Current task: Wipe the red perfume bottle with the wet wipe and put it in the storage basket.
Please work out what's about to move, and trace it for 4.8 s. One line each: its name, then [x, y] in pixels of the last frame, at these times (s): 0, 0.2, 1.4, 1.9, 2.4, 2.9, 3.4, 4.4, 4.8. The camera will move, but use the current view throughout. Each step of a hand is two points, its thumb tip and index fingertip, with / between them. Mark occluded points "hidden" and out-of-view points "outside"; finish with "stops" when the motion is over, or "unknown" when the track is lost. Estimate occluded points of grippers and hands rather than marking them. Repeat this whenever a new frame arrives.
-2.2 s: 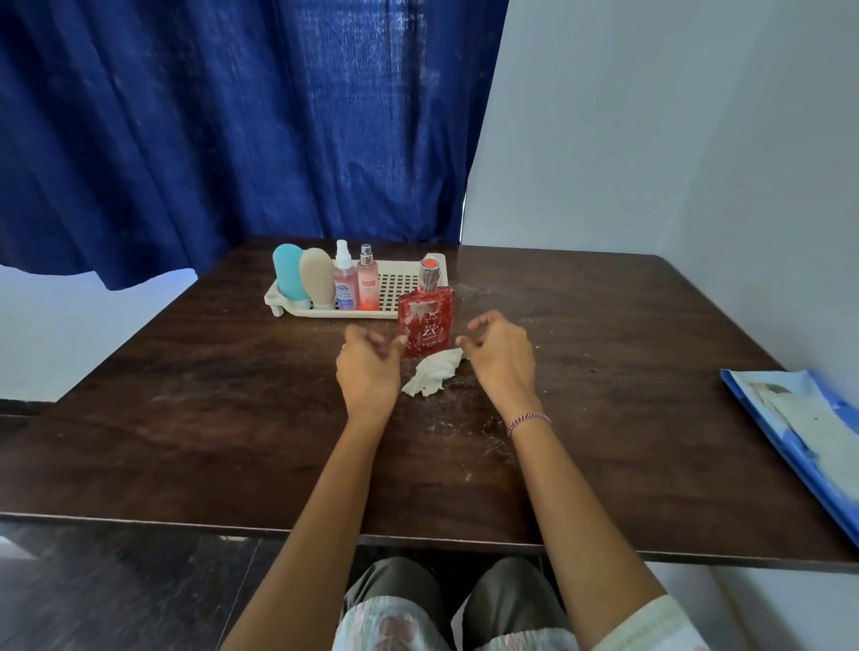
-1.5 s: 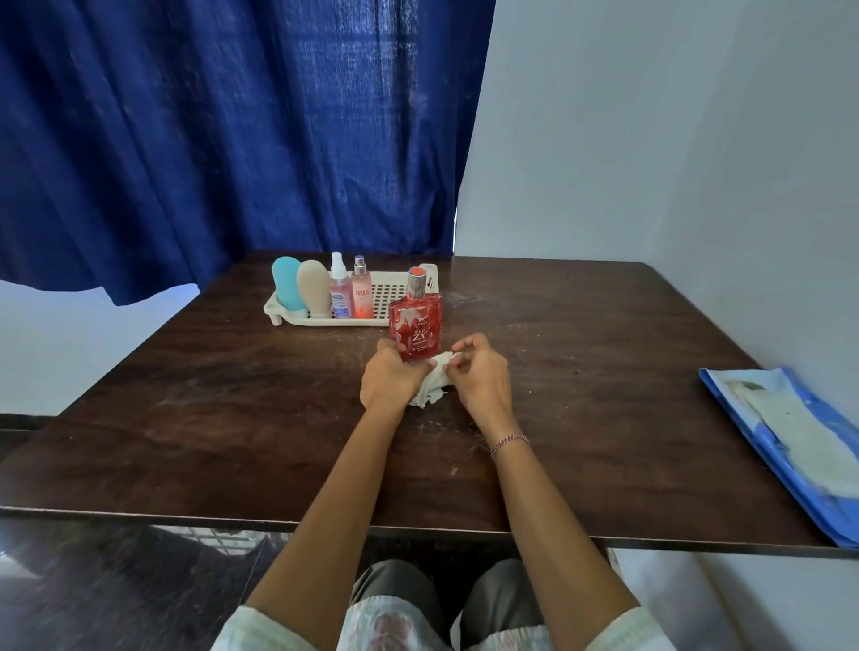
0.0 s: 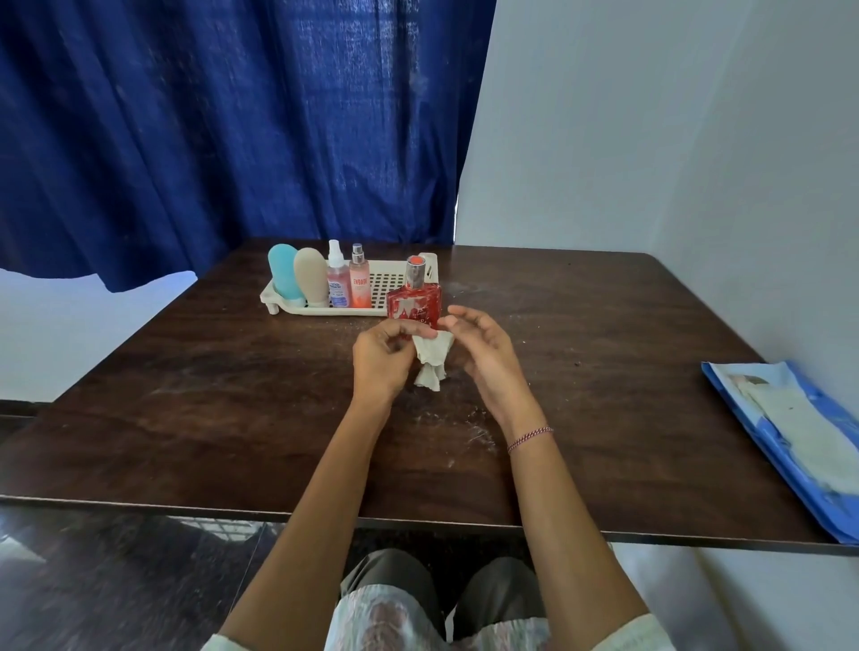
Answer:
red perfume bottle: [413, 306] [413, 306] [408, 321] [410, 323] [416, 322] [414, 324] [420, 321] stops
white wet wipe: [432, 356] [438, 362] [418, 294] [412, 291] [434, 289] [416, 266] [407, 266] [411, 265] [419, 261]
left hand: [418, 346]/[432, 331] [418, 353]/[434, 334] [413, 274]/[419, 254] [413, 274]/[418, 255] [416, 275]/[421, 259] [416, 300]/[411, 266] stops
right hand: [443, 323]/[443, 311] [418, 356]/[421, 344] [412, 298]/[413, 283] [419, 308]/[410, 297] [439, 290]/[440, 271] [425, 290]/[424, 255] [437, 291]/[420, 263] [412, 266]/[411, 257] [436, 264]/[421, 266]

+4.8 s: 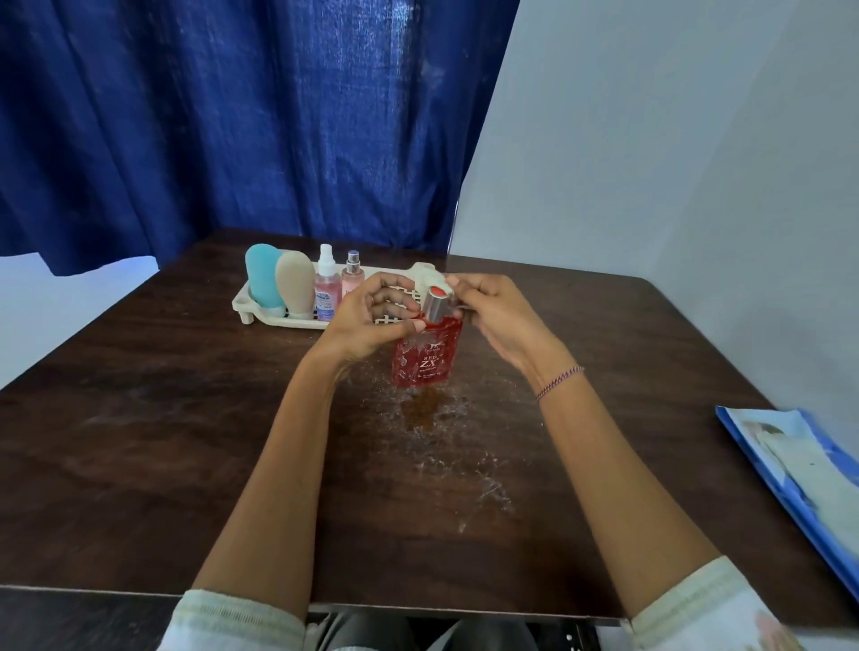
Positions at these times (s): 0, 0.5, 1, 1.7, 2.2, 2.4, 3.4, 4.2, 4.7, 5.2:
red perfume bottle: [427, 348] [427, 350] [428, 347] [416, 351] [425, 322] [414, 343] [420, 334] [421, 344] stops
white wet wipe: [431, 281] [449, 302] [463, 318] [419, 334] [399, 349] [425, 334] [396, 360] [439, 340] [436, 335] [446, 331]
left hand: [423, 329]/[414, 287] [422, 332]/[416, 299] [426, 325]/[443, 272] [438, 303]/[433, 273] [429, 297]/[422, 268] [426, 296]/[422, 266] [426, 293]/[422, 266] [423, 295]/[419, 266] [423, 297]/[418, 268] [426, 299]/[427, 268]
right hand: [449, 284]/[431, 285] [443, 313]/[445, 297] [473, 323]/[472, 312] [423, 345]/[424, 329] [405, 359]/[402, 341] [432, 340]/[431, 325] [403, 370]/[402, 356] [443, 345]/[444, 334] [439, 344]/[440, 331] [451, 336]/[450, 327]

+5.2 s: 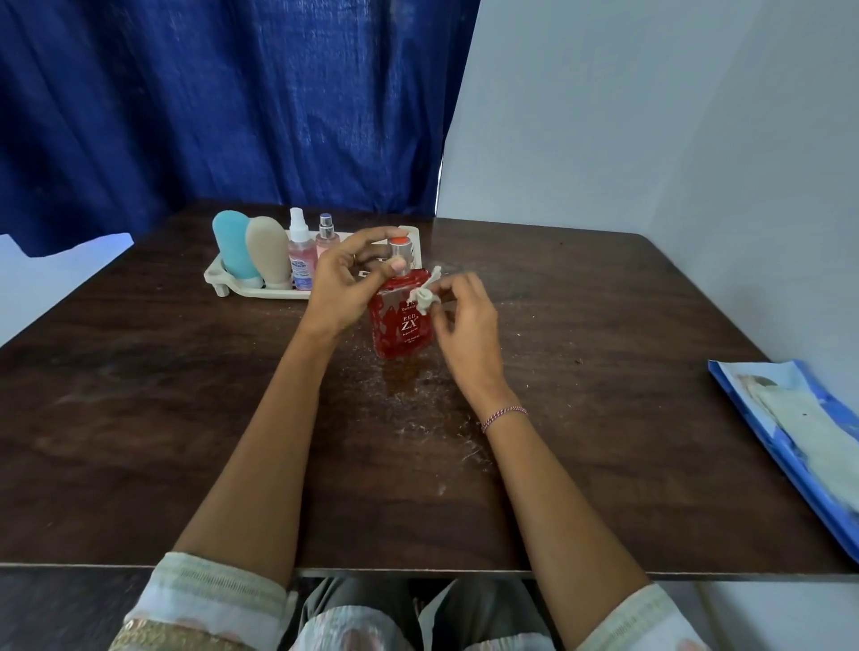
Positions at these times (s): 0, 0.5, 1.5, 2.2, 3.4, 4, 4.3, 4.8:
red perfume bottle: [400, 310] [393, 306] [406, 316] [405, 320] [399, 322] [389, 305] [374, 300] [368, 305]
white wet wipe: [424, 295] [417, 310] [429, 288] [432, 298] [419, 299] [387, 322] [377, 352] [383, 375]
left hand: [401, 262]/[399, 229] [390, 257]/[387, 230] [401, 264]/[404, 236] [406, 268]/[414, 239] [420, 255]/[417, 234] [401, 247]/[392, 231] [373, 243]/[369, 230] [365, 241]/[366, 225]
right hand: [431, 301]/[429, 292] [427, 315]/[422, 304] [442, 295]/[437, 278] [445, 307]/[438, 289] [419, 310]/[421, 296] [398, 326]/[398, 311] [389, 355]/[384, 338] [393, 372]/[382, 361]

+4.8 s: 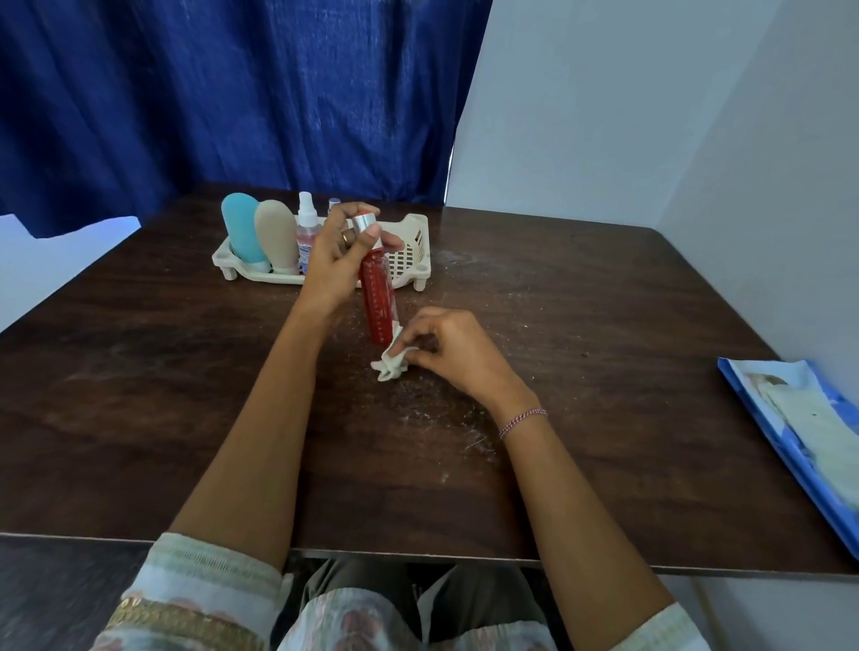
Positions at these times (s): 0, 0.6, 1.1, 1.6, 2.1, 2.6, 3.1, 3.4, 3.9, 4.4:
red perfume bottle: [377, 290] [389, 294] [387, 296] [398, 296] [390, 301] [396, 307] stops
white wet wipe: [391, 361] [378, 322] [390, 302] [396, 300] [389, 307] [421, 296] [427, 290] [425, 288] [413, 274] [411, 268]
left hand: [377, 225]/[378, 209] [400, 240]/[409, 220] [402, 244]/[414, 222] [412, 248]/[421, 227] [409, 247]/[423, 228] [410, 248]/[422, 232] [412, 249]/[425, 231] [413, 250]/[426, 233] [413, 253]/[426, 234] [400, 228]/[430, 220]
right hand: [401, 359]/[390, 347] [389, 324]/[389, 309] [405, 307]/[396, 296] [391, 305]/[400, 292] [399, 302]/[389, 281] [434, 295]/[426, 270] [441, 284]/[436, 264] [439, 282]/[432, 260] [422, 279]/[426, 257] [421, 270]/[424, 251]

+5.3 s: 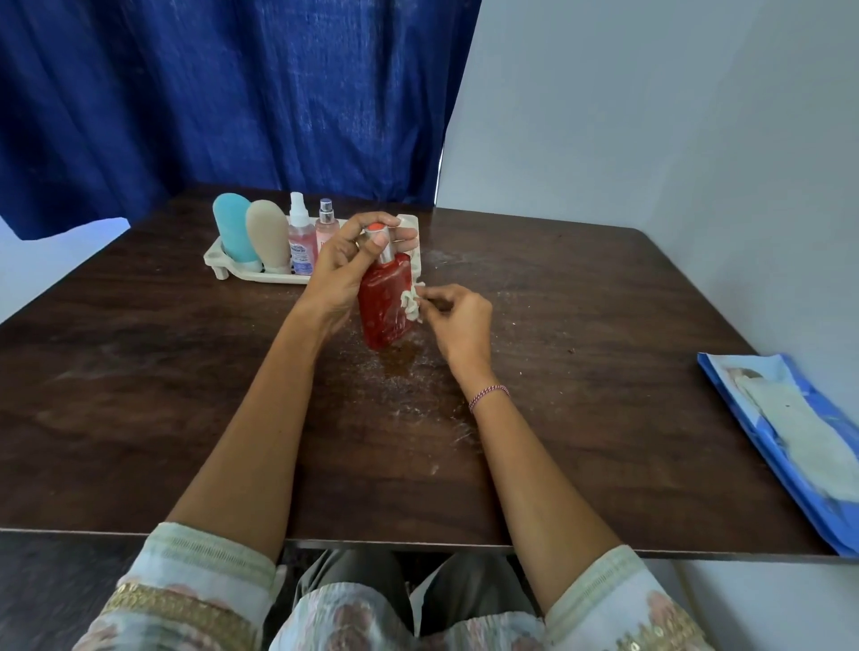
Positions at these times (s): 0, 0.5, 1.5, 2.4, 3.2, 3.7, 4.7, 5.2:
white wet wipe: [412, 303] [405, 316] [395, 328] [374, 347] [426, 285] [414, 292] [423, 278] [421, 266]
left hand: [389, 235]/[400, 221] [385, 234]/[395, 222] [370, 229]/[380, 220] [373, 230]/[379, 221] [375, 228]/[381, 217] [374, 227]/[381, 217] [407, 249]/[408, 226] [400, 252]/[403, 227]
right hand: [420, 298]/[420, 287] [413, 310]/[413, 301] [402, 328]/[401, 318] [378, 345]/[379, 334] [431, 292]/[423, 276] [410, 303]/[413, 281] [424, 281]/[423, 259] [436, 268]/[427, 250]

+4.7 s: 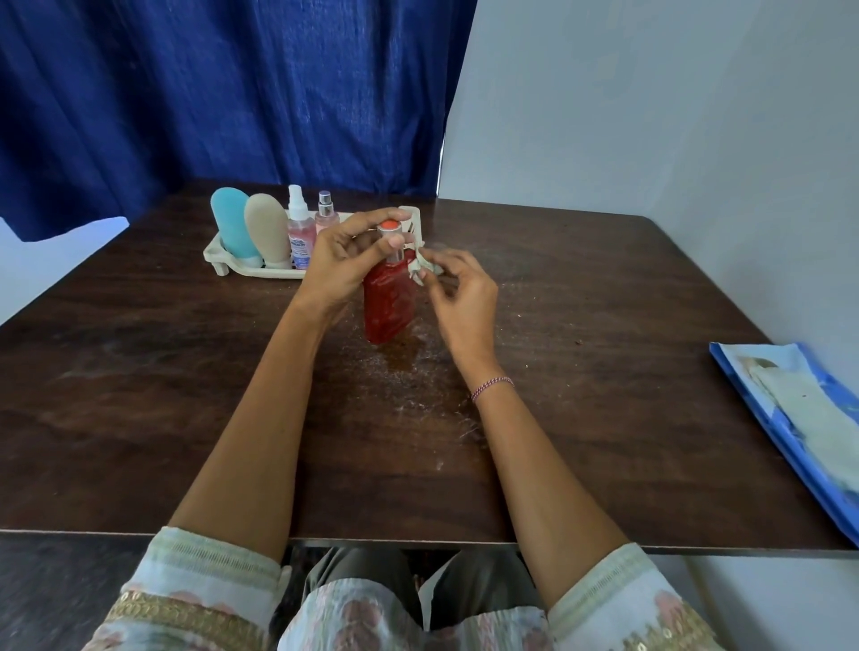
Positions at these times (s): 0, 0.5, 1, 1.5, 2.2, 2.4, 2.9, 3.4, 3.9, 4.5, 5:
red perfume bottle: [389, 295] [390, 294] [393, 289] [386, 282] [374, 272] [365, 270] [363, 273] [372, 283] [378, 286] [351, 254] [327, 241]
white wet wipe: [423, 267] [420, 255] [419, 267] [398, 291] [385, 322] [382, 321] [381, 274] [373, 276] [394, 265] [413, 250] [351, 258]
left hand: [405, 237]/[406, 213] [399, 240]/[401, 215] [393, 229]/[404, 211] [406, 235]/[402, 212] [383, 221]/[375, 195] [366, 215]/[356, 192] [365, 211]/[349, 187] [361, 218]/[364, 195] [367, 209]/[380, 188] [314, 197]/[321, 187] [304, 199]/[316, 205]
right hand: [423, 270]/[423, 248] [436, 256]/[426, 238] [430, 258]/[426, 248] [395, 292]/[399, 280] [385, 326]/[386, 314] [380, 323]/[381, 311] [378, 282]/[379, 267] [379, 278]/[377, 259] [404, 259]/[399, 242] [409, 245]/[410, 232] [365, 264]/[363, 238]

